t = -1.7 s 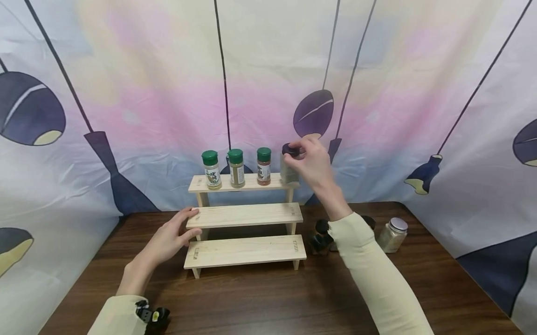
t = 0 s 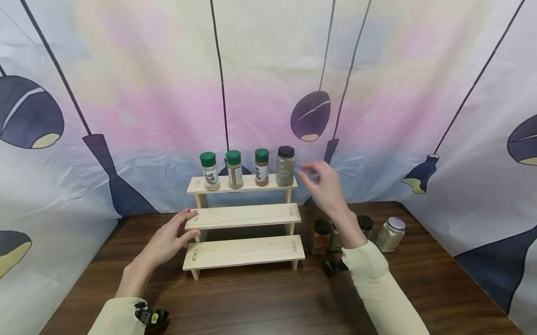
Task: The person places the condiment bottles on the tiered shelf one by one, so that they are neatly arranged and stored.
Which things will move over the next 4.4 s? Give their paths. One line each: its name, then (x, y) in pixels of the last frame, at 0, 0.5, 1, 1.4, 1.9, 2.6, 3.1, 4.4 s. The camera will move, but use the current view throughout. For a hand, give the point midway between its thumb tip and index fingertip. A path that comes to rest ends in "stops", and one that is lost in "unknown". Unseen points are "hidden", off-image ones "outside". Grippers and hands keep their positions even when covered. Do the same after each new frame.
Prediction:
right hand: (294, 171) (303, 190) (305, 204) (309, 209) (315, 217) (313, 228) (313, 228) (309, 216)

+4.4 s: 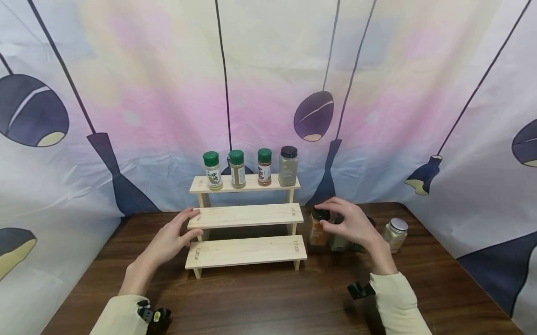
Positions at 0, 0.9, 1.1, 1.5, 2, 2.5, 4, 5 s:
black-lidded jar of orange spice: (319, 228) (301, 214) (288, 211) (262, 206) (235, 202) (214, 205) stops
right hand: (311, 216) (291, 201) (280, 198) (252, 193) (223, 190) (200, 193) (215, 190) (253, 203)

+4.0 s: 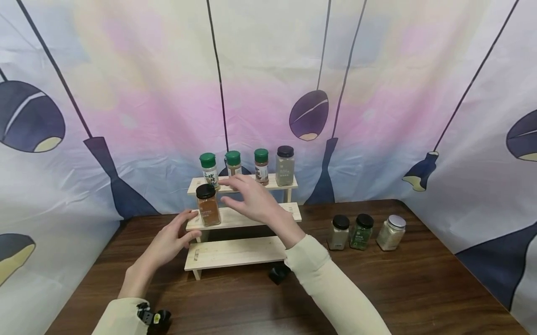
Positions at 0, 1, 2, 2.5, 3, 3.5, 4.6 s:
right hand: (212, 191) (250, 203) (269, 216) (272, 218) (291, 213) (313, 210) (331, 222)

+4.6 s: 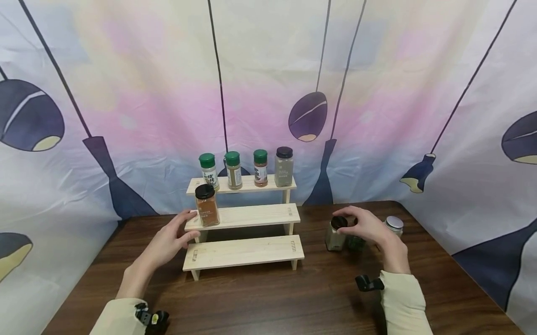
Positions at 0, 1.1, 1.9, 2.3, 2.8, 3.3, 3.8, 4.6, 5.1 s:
black-lidded jar of beige spice: (336, 234) (334, 233) (328, 228) (321, 226) (299, 226) (273, 223) (257, 213) (234, 203) (231, 203)
right hand: (329, 223) (327, 222) (320, 215) (313, 215) (289, 213) (261, 210) (245, 199) (220, 191) (217, 189)

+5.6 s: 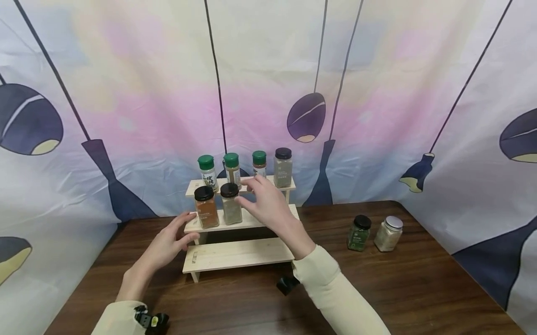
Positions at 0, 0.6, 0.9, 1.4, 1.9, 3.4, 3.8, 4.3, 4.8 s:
black-lidded jar of green herbs: (359, 233) (359, 233) (359, 233) (359, 233) (359, 233) (361, 233) (360, 233) (354, 228) (339, 220)
right hand: (231, 191) (258, 203) (264, 210) (269, 214) (285, 214) (351, 218) (350, 220) (346, 213) (330, 205)

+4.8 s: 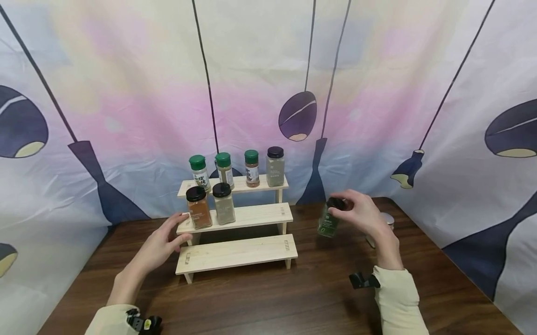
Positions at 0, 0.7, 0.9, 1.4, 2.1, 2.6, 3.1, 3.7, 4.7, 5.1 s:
black-lidded jar of green herbs: (331, 218) (300, 206) (289, 202) (261, 202) (251, 202) stops
right hand: (323, 203) (290, 192) (277, 189) (246, 190) (237, 190) (246, 188) (268, 198) (281, 205) (333, 197) (356, 200)

